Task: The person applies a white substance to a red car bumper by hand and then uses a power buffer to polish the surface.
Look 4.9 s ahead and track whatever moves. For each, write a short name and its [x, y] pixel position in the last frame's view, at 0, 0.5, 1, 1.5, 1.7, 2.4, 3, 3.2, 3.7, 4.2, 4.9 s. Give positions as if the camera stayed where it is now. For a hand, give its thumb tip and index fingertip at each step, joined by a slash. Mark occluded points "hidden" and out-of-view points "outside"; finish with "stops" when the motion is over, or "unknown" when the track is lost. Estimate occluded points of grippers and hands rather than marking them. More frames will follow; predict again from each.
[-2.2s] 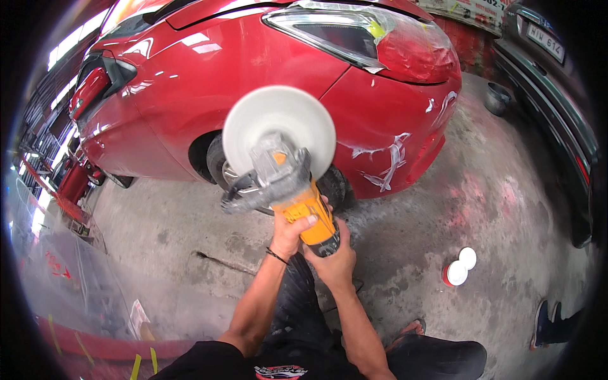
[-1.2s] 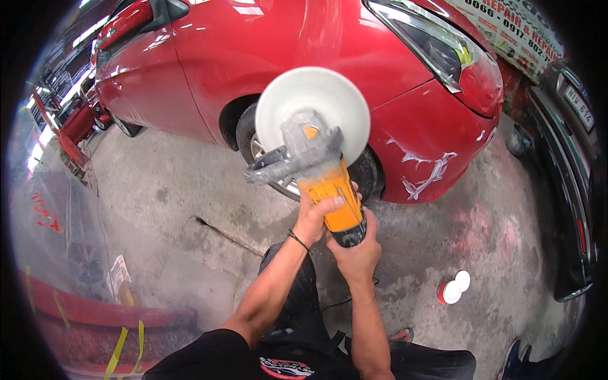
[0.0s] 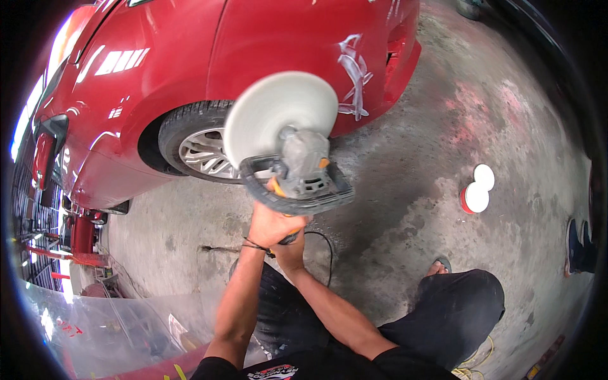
yellow and grey power buffer with white pad: [297, 167] [333, 123] [320, 136] [356, 158] [368, 163] [386, 159] [376, 162] [370, 166] [363, 130] [379, 144] [335, 132]
left hand: [309, 216]/[293, 181] [349, 184]/[338, 158] [337, 195]/[332, 170] [364, 202]/[355, 181] [372, 203]/[358, 185] [389, 195]/[364, 176] [378, 197]/[355, 175] [366, 203]/[345, 179] [362, 189]/[343, 154] [380, 192]/[364, 163] [351, 189]/[347, 164]
right hand: [262, 235]/[288, 211] [292, 206]/[322, 179] [287, 219]/[314, 195] [318, 224]/[327, 214] [329, 224]/[335, 217] [357, 215]/[348, 210] [361, 212]/[337, 207] [336, 213]/[315, 210] [310, 206]/[313, 198] [333, 211]/[339, 202] [306, 211]/[329, 187]

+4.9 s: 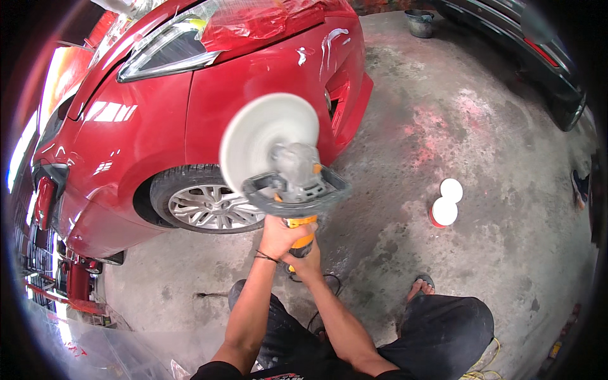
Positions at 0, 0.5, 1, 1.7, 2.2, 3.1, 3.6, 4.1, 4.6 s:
yellow and grey power buffer with white pad: [293, 180] [345, 165] [333, 166] [299, 164] [315, 196] [338, 199] [348, 188] [279, 155] [343, 156]
left hand: [311, 227]/[306, 206] [359, 208]/[337, 187] [354, 209]/[335, 188] [323, 216]/[315, 193] [330, 236]/[324, 222] [348, 235]/[336, 224] [354, 225]/[341, 213] [306, 214]/[302, 188] [364, 207]/[354, 196]
right hand: [278, 251]/[297, 228] [323, 238]/[324, 233] [317, 242]/[324, 229] [285, 241]/[301, 216] [295, 260]/[305, 246] [316, 260]/[317, 259] [324, 248]/[322, 248] [270, 245]/[289, 213] [330, 242]/[333, 235]

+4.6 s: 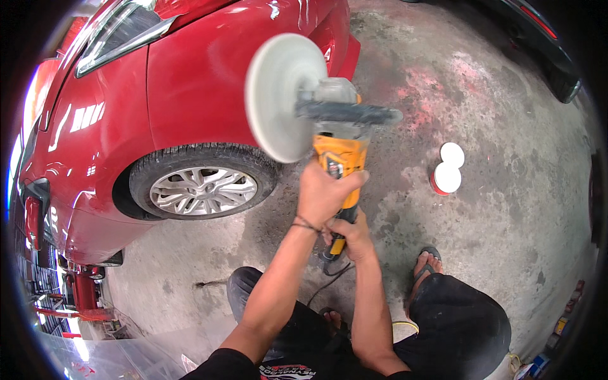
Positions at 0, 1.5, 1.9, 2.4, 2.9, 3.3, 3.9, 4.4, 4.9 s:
yellow and grey power buffer with white pad: [334, 120] [255, 177] [266, 154] [331, 75] [293, 61] [345, 133] [337, 164] [317, 131] [333, 150]
left hand: [363, 176]/[349, 165] [263, 235]/[253, 212] [298, 200]/[268, 175] [366, 127]/[317, 104] [371, 64]/[316, 73] [377, 119]/[372, 110] [344, 159]/[353, 138] [340, 124]/[344, 101] [344, 143]/[354, 122]
right hand: [327, 219]/[329, 210] [230, 260]/[241, 234] [265, 236]/[287, 201] [323, 180]/[337, 150] [369, 141]/[375, 92] [433, 125]/[407, 81] [411, 143]/[374, 114] [426, 113]/[379, 64] [419, 129]/[378, 94]

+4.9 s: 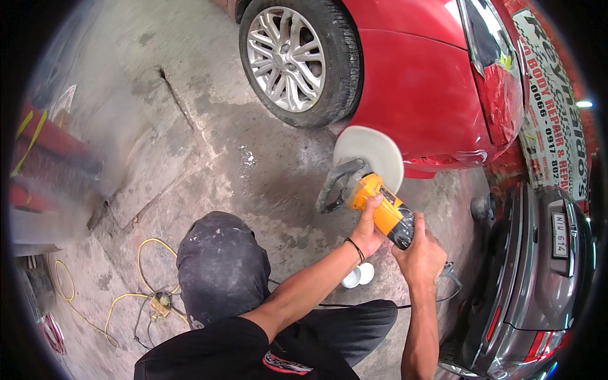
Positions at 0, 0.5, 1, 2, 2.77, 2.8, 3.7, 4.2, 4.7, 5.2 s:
yellow and grey power buffer with white pad: [367, 184] [381, 163] [384, 154] [397, 142] [406, 168] [407, 169] [343, 95] [404, 149] [417, 123] [473, 203]
left hand: [379, 194]/[389, 195] [399, 186]/[404, 180] [408, 179]/[410, 173] [429, 183]/[421, 167] [400, 216]/[399, 182] [399, 214]/[398, 179] [349, 139]/[354, 122] [383, 194]/[386, 154] [433, 192]/[423, 156] [461, 252]/[450, 220]
right hand: [400, 247]/[419, 212] [412, 241]/[440, 206] [416, 239]/[446, 203] [406, 231]/[445, 208] [347, 212]/[377, 214] [345, 210]/[375, 213] [306, 163]/[355, 166] [321, 179]/[351, 187] [365, 216]/[405, 210] [421, 260]/[422, 260]

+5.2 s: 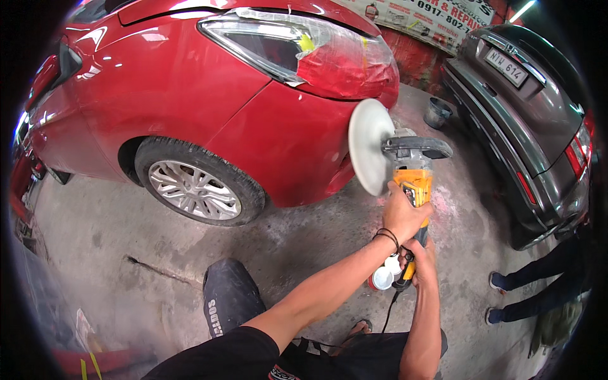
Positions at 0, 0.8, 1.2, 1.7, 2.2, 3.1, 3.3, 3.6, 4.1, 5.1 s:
yellow and grey power buffer with white pad: [407, 160] [391, 162] [339, 167] [267, 186] [313, 196] [311, 207] [301, 227] [306, 231] [230, 201] [326, 193]
left hand: [430, 204]/[401, 190] [417, 210]/[387, 194] [375, 219]/[345, 190] [296, 233]/[289, 207] [326, 240]/[315, 212] [317, 251]/[313, 231] [303, 266]/[297, 249] [300, 266]/[292, 250] [250, 251]/[248, 230] [331, 244]/[326, 220]
right hand: [405, 241]/[410, 236] [392, 253]/[398, 242] [344, 264]/[365, 234] [265, 257]/[295, 233] [286, 255]/[304, 239] [270, 261]/[285, 246] [261, 273]/[267, 266] [262, 272]/[265, 268] [220, 263]/[246, 242] [287, 252]/[312, 238]

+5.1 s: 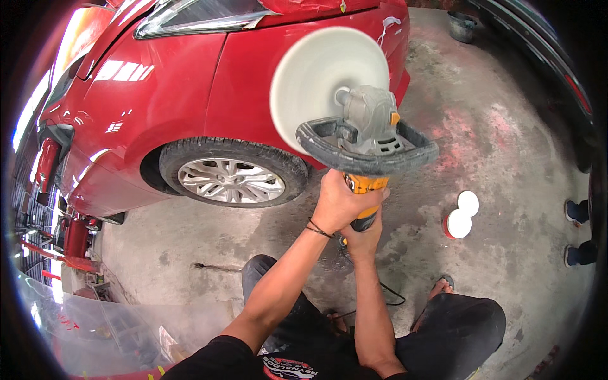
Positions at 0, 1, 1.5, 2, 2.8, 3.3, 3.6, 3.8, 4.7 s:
yellow and grey power buffer with white pad: [361, 137] [397, 107] [319, 161] [381, 121] [303, 159] [193, 139] [249, 113] [268, 132] [270, 177]
left hand: [382, 198]/[371, 169] [440, 158]/[412, 130] [367, 203]/[358, 180] [402, 180]/[379, 148] [341, 206]/[334, 180] [222, 169]/[236, 138] [285, 170]/[282, 137] [311, 191]/[303, 157] [310, 213]/[313, 178]
right hand: [335, 219]/[363, 194] [398, 206]/[416, 180] [349, 235]/[375, 199] [354, 213]/[384, 190] [329, 238]/[360, 202] [261, 226]/[295, 170] [283, 229]/[325, 183] [304, 236]/[341, 195] [327, 241]/[354, 199]

